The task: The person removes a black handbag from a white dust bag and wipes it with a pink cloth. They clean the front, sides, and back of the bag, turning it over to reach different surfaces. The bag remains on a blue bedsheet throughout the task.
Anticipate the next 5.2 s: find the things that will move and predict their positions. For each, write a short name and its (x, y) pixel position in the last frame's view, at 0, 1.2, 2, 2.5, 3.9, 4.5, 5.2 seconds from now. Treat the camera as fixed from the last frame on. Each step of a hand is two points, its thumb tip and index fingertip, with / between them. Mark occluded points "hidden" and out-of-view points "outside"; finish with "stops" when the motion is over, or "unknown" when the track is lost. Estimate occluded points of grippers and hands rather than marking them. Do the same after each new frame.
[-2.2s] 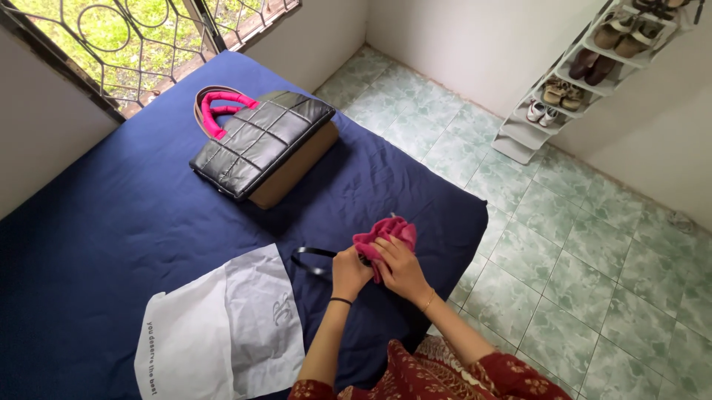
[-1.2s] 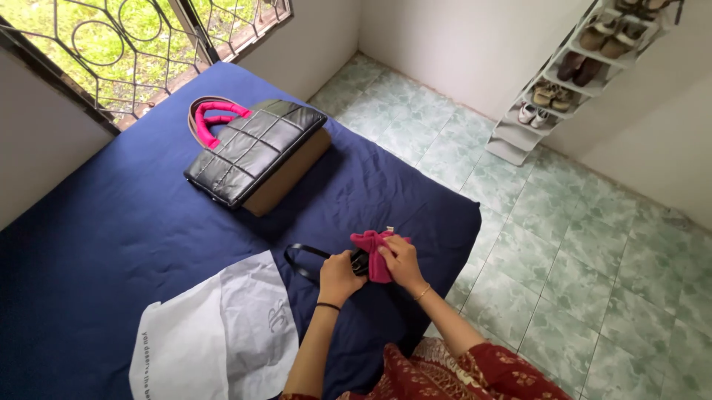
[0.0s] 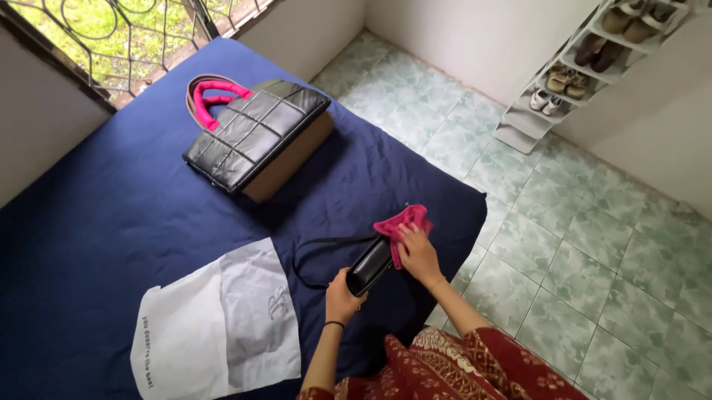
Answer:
small black handbag with gold chain strap: (370, 264) (382, 261) (394, 257) (392, 256) (366, 267) (365, 286) (364, 297)
pink cloth: (404, 229) (380, 264) (417, 240) (423, 233) (466, 260) (414, 284) (402, 280)
left hand: (366, 293)/(354, 270) (368, 302)/(356, 281) (392, 285)/(373, 262) (390, 282)/(370, 263) (330, 262)/(323, 271) (339, 315)/(329, 313) (345, 330)/(334, 327)
right hand: (398, 241)/(396, 229) (385, 291)/(368, 281) (415, 224)/(411, 231) (432, 222)/(428, 229) (488, 255)/(479, 253) (423, 283)/(416, 283) (385, 286)/(387, 267)

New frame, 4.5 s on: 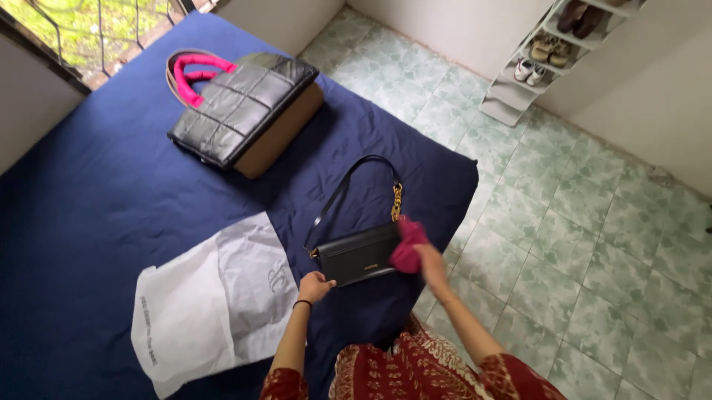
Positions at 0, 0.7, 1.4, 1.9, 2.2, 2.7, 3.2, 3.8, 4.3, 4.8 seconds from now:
small black handbag with gold chain strap: (359, 253) (360, 263) (361, 265) (361, 263) (360, 262) (361, 261) (365, 261) (374, 253) (368, 257) (368, 248)
pink cloth: (408, 246) (396, 242) (389, 249) (391, 260) (391, 244) (397, 238) (389, 231) (357, 240) (392, 242) (366, 265)
left hand: (335, 283)/(325, 281) (343, 295)/(331, 294) (345, 293)/(332, 292) (345, 292)/(332, 291) (344, 291)/(331, 289) (344, 290)/(333, 290) (347, 289)/(334, 289) (350, 286)/(337, 286) (350, 286)/(336, 282) (342, 286)/(334, 279)
right hand: (417, 244)/(411, 244) (380, 249)/(381, 230) (372, 257)/(370, 238) (378, 281)/(369, 262) (375, 251)/(373, 231) (377, 234)/(385, 217) (367, 230)/(375, 216) (334, 239)/(343, 234) (378, 254)/(374, 233) (353, 290)/(342, 272)

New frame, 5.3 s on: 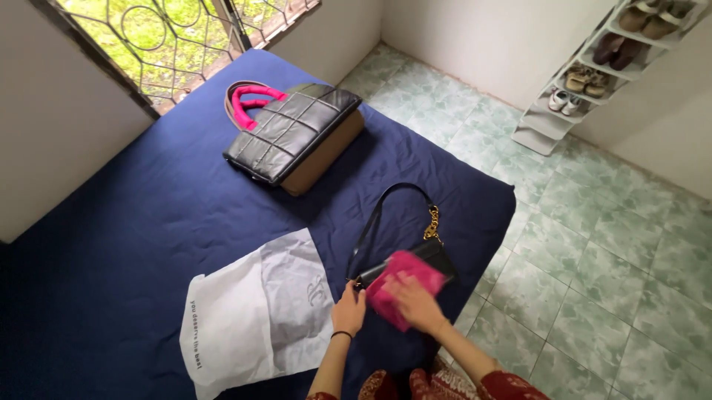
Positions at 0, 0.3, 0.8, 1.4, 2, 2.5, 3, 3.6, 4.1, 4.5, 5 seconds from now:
pink cloth: (404, 288) (391, 300) (416, 281) (426, 285) (434, 280) (429, 270) (378, 279) (408, 264) (436, 271) (431, 288) (414, 296)
left hand: (363, 290)/(356, 283) (368, 291)/(362, 274) (373, 301)/(367, 303) (383, 306)/(370, 307) stops
right hand: (395, 301)/(383, 285) (382, 323)/(366, 306) (404, 310)/(391, 287) (418, 299)/(409, 279) (429, 291)/(416, 273) (412, 275)/(418, 248) (353, 280)/(362, 269) (386, 264)/(397, 259) (426, 276)/(423, 254) (425, 287)/(430, 267) (401, 308)/(396, 286)

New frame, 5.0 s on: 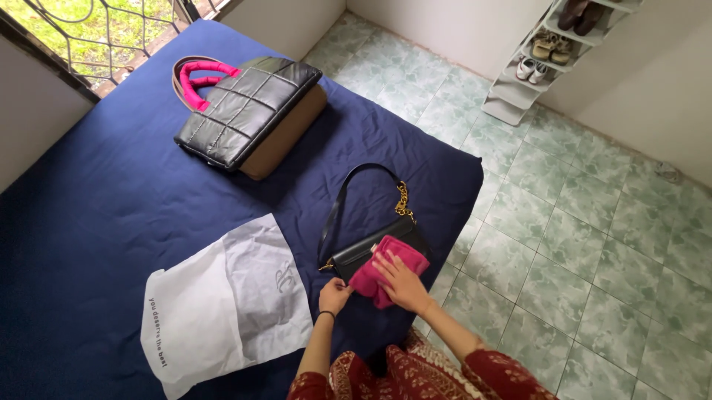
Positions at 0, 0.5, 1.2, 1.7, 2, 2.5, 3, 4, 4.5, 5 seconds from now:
pink cloth: (388, 270) (369, 277) (411, 250) (398, 245) (397, 241) (390, 251) (401, 251) (402, 239) (411, 250) (420, 266)
left hand: (354, 284)/(344, 285) (313, 274)/(329, 278) (359, 282)/(345, 282) (355, 281)/(344, 288) stops
right hand: (376, 282)/(369, 262) (353, 286)/(354, 263) (411, 242)/(414, 232) (385, 296)/(379, 251) (395, 254)/(394, 246) (398, 257)/(402, 256) (403, 257)/(427, 253) (393, 247)/(389, 231) (400, 247)/(402, 238) (404, 273)/(400, 261)

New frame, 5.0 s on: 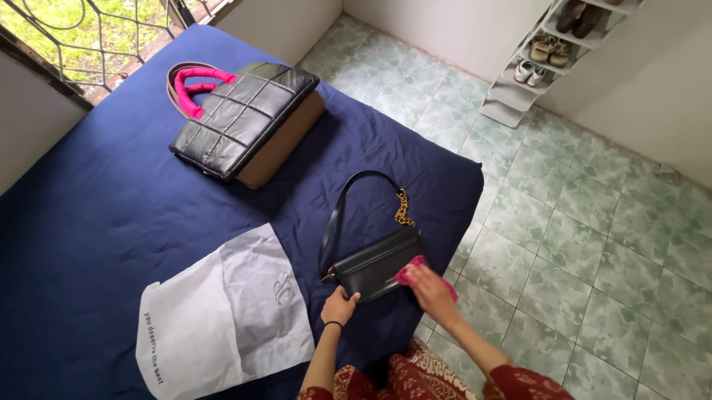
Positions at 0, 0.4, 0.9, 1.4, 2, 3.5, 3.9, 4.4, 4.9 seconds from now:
pink cloth: (423, 277) (428, 274) (420, 260) (410, 267) (430, 274) (409, 263) (373, 280) (405, 269) (426, 266)
left hand: (358, 293)/(348, 298) (357, 293)/(346, 297) (356, 293)/(345, 299) (356, 293)/(346, 298) (356, 291)/(346, 297) (357, 291)/(349, 298) (327, 285)/(340, 292) (353, 291)/(347, 299) (356, 289)/(346, 299)
right hand: (407, 284)/(402, 271) (413, 274)/(413, 261) (406, 263)/(404, 251) (395, 276)/(390, 264) (418, 279)/(412, 266) (399, 269)/(386, 265) (358, 291)/(352, 278) (395, 276)/(388, 264) (418, 278)/(407, 264)

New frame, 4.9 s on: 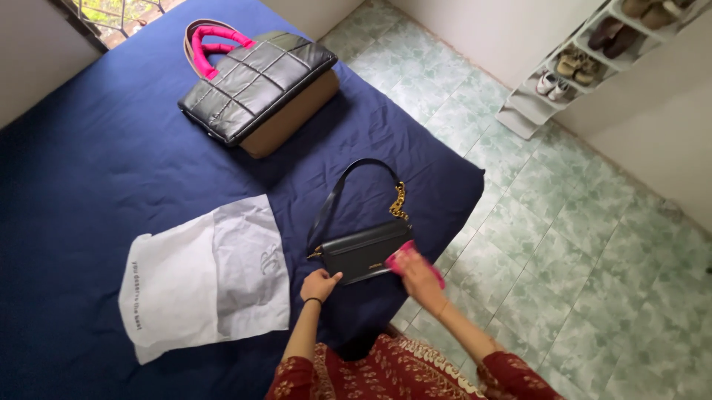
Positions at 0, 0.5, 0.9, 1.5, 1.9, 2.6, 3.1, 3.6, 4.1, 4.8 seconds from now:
small black handbag with gold chain strap: (368, 252) (371, 254) (366, 255) (362, 255) (372, 255) (363, 258) (395, 247) (358, 268) (366, 262) (370, 198)
pink cloth: (412, 262) (397, 269) (367, 261) (408, 234) (340, 251) (391, 234) (376, 245) (392, 246) (388, 222) (423, 196)
left hand: (340, 273)/(329, 281) (343, 275)/(331, 280) (342, 284)/(334, 283) (342, 276)/(329, 280) (339, 282)/(333, 280) (320, 222)/(322, 223) (355, 223)/(358, 218) (392, 213)/(390, 203) (387, 235)/(377, 209) (383, 243)/(378, 234)
right hand: (402, 272)/(394, 257) (394, 274)/(381, 266) (354, 268)/(348, 256) (396, 230)/(393, 219) (320, 259)/(315, 242) (403, 214)/(397, 215) (381, 240)/(378, 230) (394, 262)/(394, 226) (388, 208)/(385, 217) (427, 178)/(423, 179)

